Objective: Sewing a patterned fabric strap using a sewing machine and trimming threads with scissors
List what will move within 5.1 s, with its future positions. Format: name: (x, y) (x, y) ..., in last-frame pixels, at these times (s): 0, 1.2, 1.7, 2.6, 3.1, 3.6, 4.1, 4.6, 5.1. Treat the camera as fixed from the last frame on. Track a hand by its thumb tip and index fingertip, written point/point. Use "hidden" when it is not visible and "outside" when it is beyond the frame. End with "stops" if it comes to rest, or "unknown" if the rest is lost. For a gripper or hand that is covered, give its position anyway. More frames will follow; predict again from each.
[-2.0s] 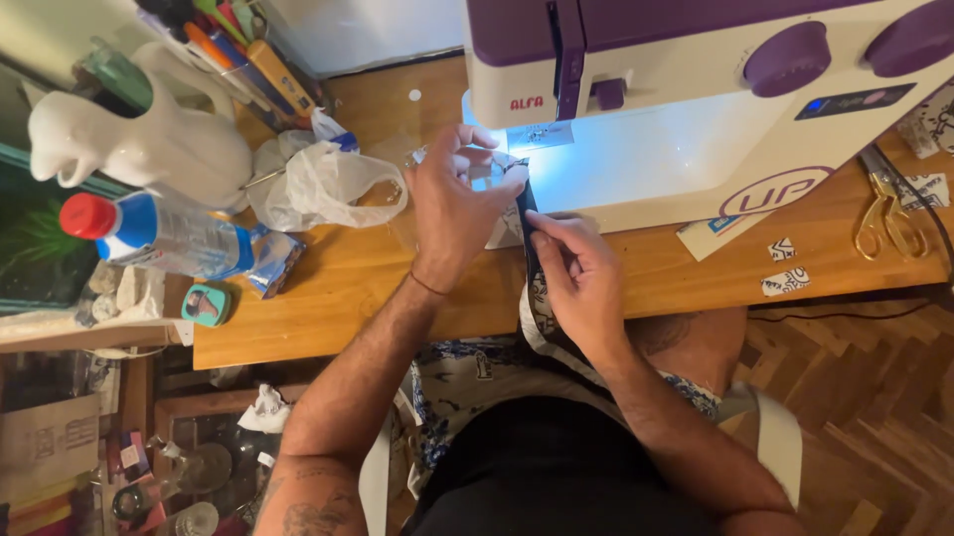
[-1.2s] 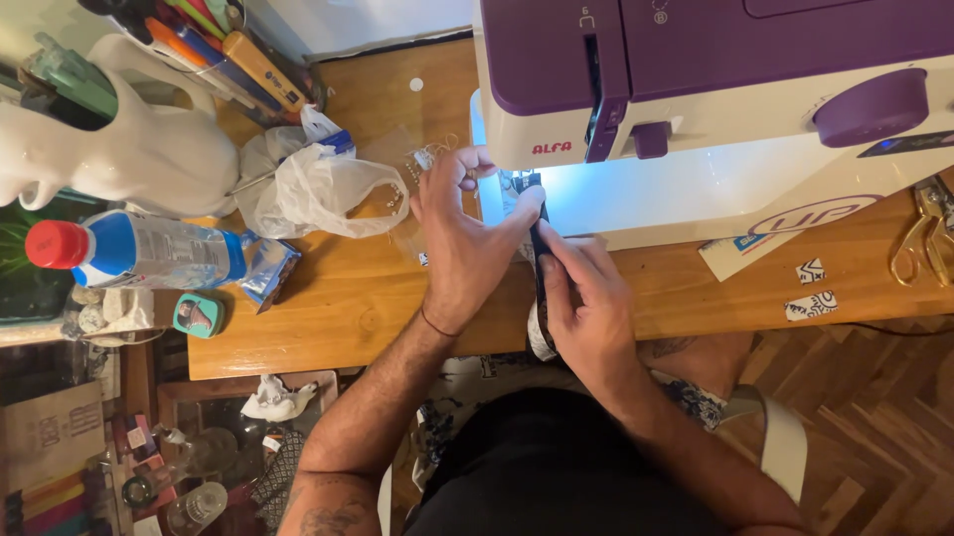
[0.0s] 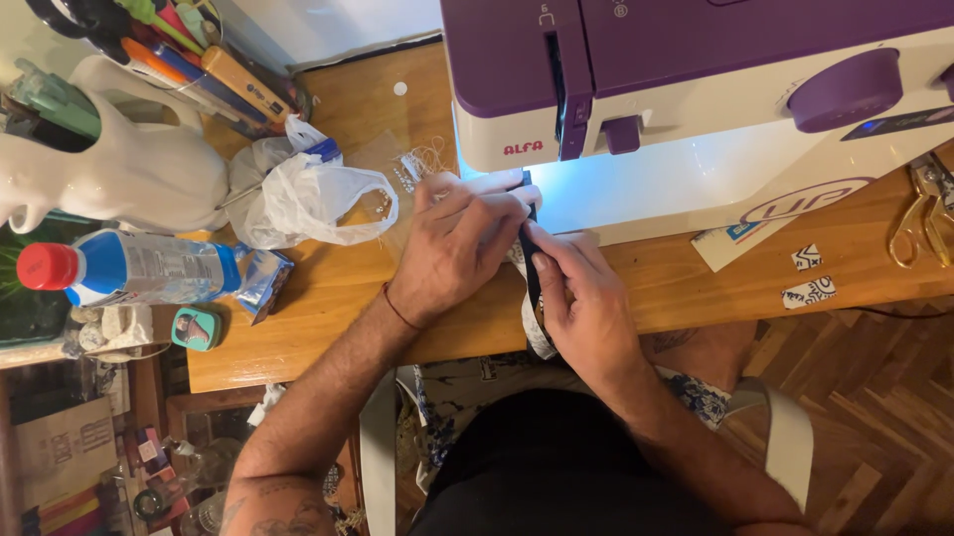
black and white patterned fabric strap: (531, 274) (537, 268) (535, 274) (536, 273) (570, 290) (585, 404) outside outside outside
left hand: (527, 210)/(526, 211) (528, 245)/(530, 195) (528, 249)/(527, 183) (520, 213)/(482, 175) (586, 336)/(514, 255) (607, 442)/(537, 376) outside/(567, 521) outside/(565, 535) outside/(556, 508)
right hand: (540, 255)/(529, 227) (548, 252)/(534, 224) (548, 244)/(538, 215) (544, 277)/(554, 248) (566, 311)/(592, 294) (601, 411)/(618, 373) (638, 505)/(643, 505) outside outside

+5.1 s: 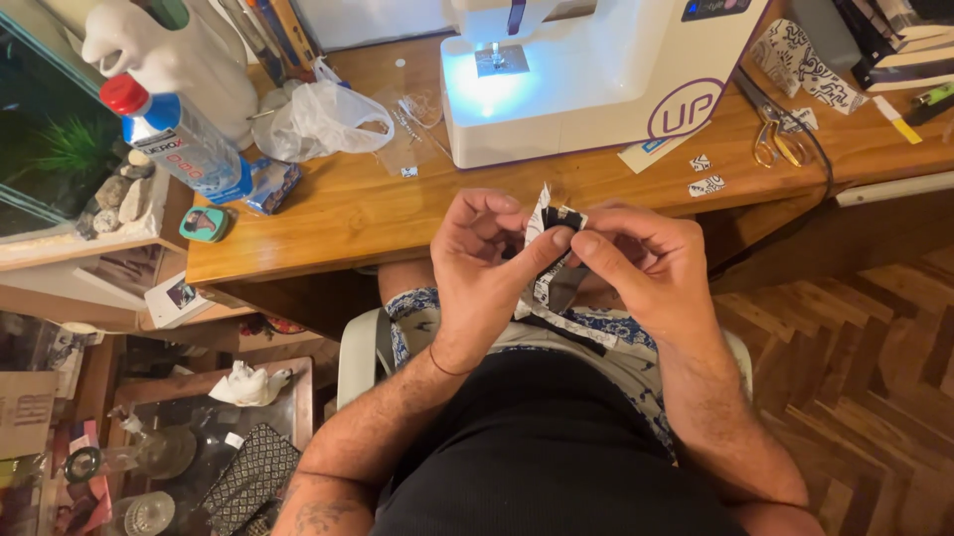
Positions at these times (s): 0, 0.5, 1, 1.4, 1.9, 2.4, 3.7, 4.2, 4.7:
black and white patterned fabric strap: (549, 271) (543, 246) (533, 238) (529, 237) stops
left hand: (570, 234)/(514, 209) (564, 213)/(508, 187) (544, 192)/(493, 178) (540, 183)/(493, 140) (535, 190)/(488, 133) (532, 183)/(481, 147) (530, 187)/(482, 140) (527, 174)/(478, 144) (520, 164)/(475, 149)
right hand: (571, 236)/(571, 231) (566, 212)/(562, 221) (539, 208)/(546, 183) (536, 212)/(555, 173) (538, 213)/(562, 182) (535, 211)/(560, 187) (533, 210)/(560, 176) (534, 206)/(558, 184) (530, 196)/(551, 186)

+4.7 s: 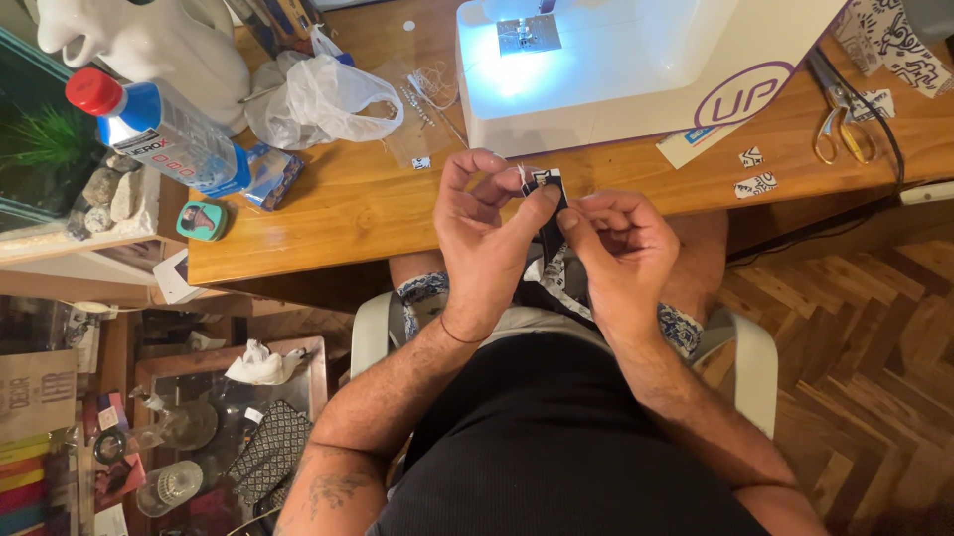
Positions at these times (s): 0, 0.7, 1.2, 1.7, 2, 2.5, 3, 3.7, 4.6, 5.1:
black and white patterned fabric strap: (552, 262) (533, 180) (525, 143) (528, 133) (532, 130) (532, 131) (530, 124) stops
left hand: (551, 186)/(498, 165) (515, 76)/(495, 60) (523, 66)/(497, 48) (528, 59)/(494, 49) (522, 60)/(490, 40) (517, 61)/(515, 40) (525, 128)/(518, 68) (520, 134)/(514, 61) (520, 165)/(516, 59) (518, 173)/(511, 63)
right hand: (560, 213)/(584, 201) (534, 98)/(530, 95) (531, 105)/(528, 86) (537, 103)/(532, 87) (537, 95)/(529, 76) (536, 99)/(528, 83) (534, 95)/(524, 79) (530, 69)/(533, 78) (535, 80)/(529, 67) outside

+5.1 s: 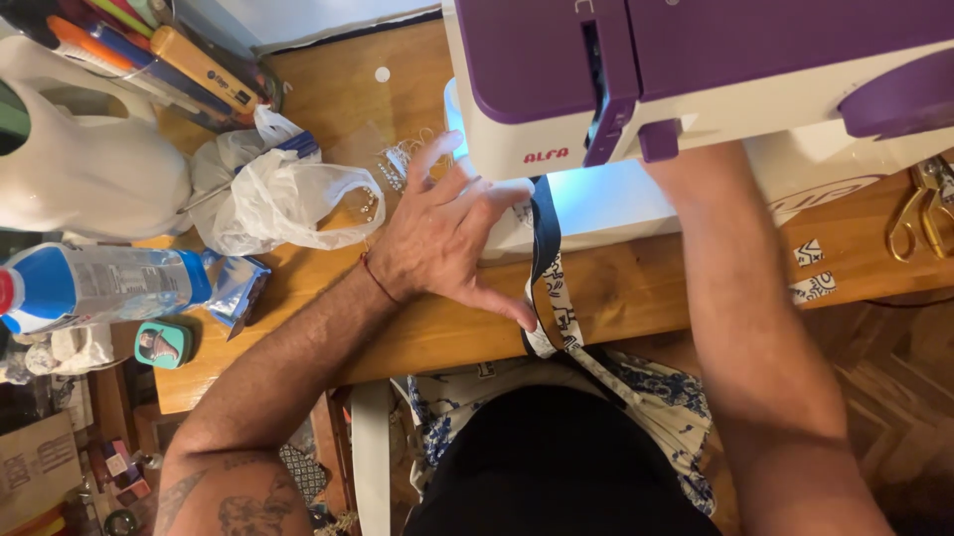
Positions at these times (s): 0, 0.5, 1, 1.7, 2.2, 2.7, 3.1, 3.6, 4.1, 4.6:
left hand: (533, 339)/(521, 193) (529, 344)/(518, 199) (525, 344)/(517, 201) (522, 348)/(518, 199) (517, 349)/(519, 196) (516, 351)/(518, 199) (515, 355)/(518, 201) (517, 354)/(519, 201) (518, 348)/(522, 197) (515, 340)/(532, 192)
right hand: (606, 85)/(602, 39) (600, 70)/(586, 44) (713, 205)/(713, 173) (688, 192)/(660, 144) (690, 196)/(658, 143) (709, 198)/(649, 143) (704, 187)/(652, 142) (679, 195)/(658, 139) (591, 246)/(579, 229) (560, 262)/(548, 232)

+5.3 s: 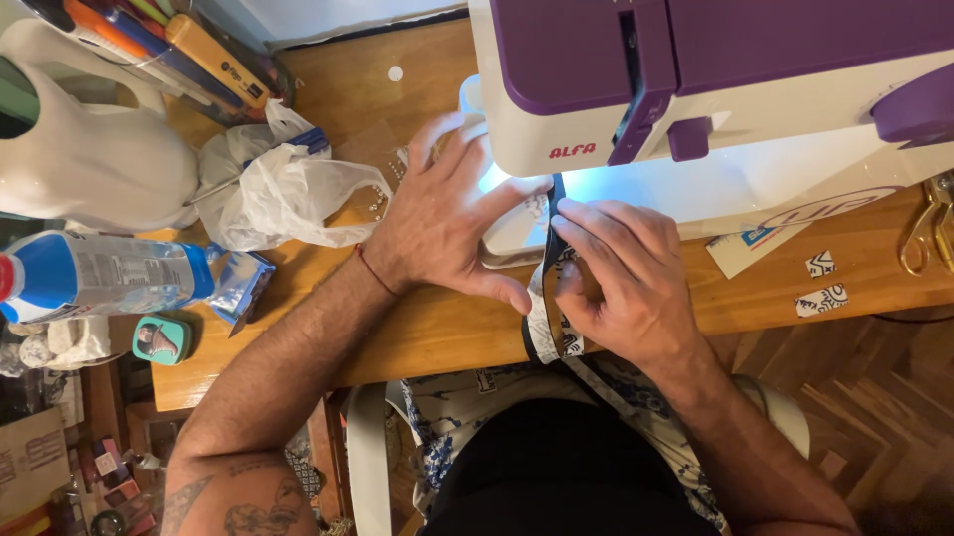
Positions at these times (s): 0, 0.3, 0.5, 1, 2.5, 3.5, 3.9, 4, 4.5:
black and white patterned fabric strap: (544, 274) (544, 274) (542, 276) (558, 282) (565, 298) (567, 310) (569, 308) (571, 307) (567, 285)
left hand: (525, 322)/(546, 177) (523, 315)/(542, 172) (522, 312)/(536, 170) (561, 309)/(531, 199) (564, 254)/(553, 272) (576, 272)/(540, 260) (568, 322)/(560, 264) (566, 323)/(557, 265) (549, 337)/(553, 248)
right hand: (579, 262)/(558, 226) (576, 264)/(556, 220) (575, 264)/(556, 218) (582, 269)/(577, 253) (557, 277)/(560, 273) (567, 271)/(557, 281) (570, 281)/(554, 283) (574, 280)/(559, 290) (578, 271)/(564, 282)

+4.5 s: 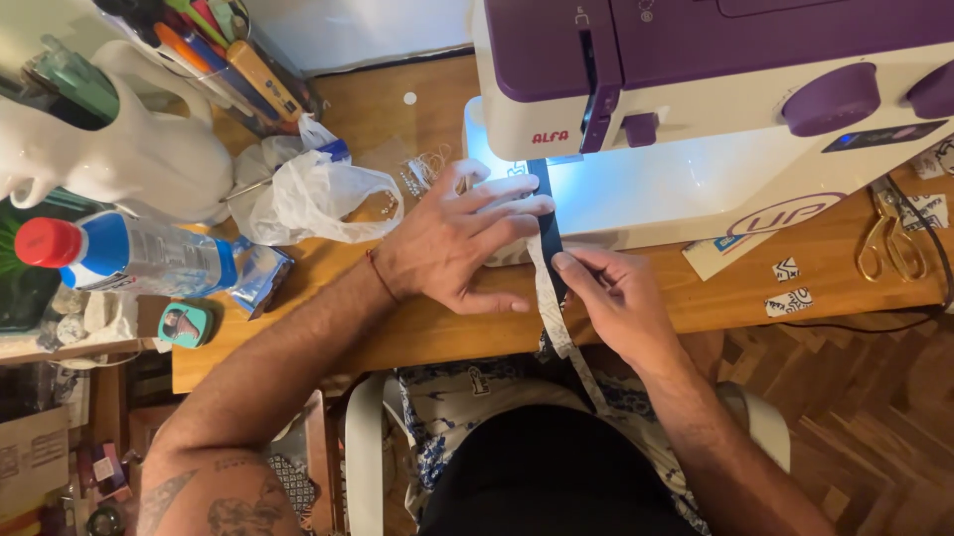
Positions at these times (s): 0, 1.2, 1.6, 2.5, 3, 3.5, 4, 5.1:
black and white patterned fabric strap: (549, 268) (556, 270) (556, 269) (550, 270) (552, 282) (538, 299) (546, 307) (546, 273)
left hand: (531, 311)/(536, 233) (534, 317)/(532, 213) (532, 311)/(532, 206) (529, 310)/(529, 201) (583, 314)/(547, 305) (530, 320)/(527, 313) (540, 324)/(534, 319) (560, 248)/(557, 261)
right hand: (558, 258)/(547, 268) (564, 236)/(560, 243) (565, 233)/(551, 215) (561, 229)/(545, 209) (564, 268)/(585, 250) (538, 302)/(550, 267) (546, 296)/(545, 297) (554, 290)/(545, 303)

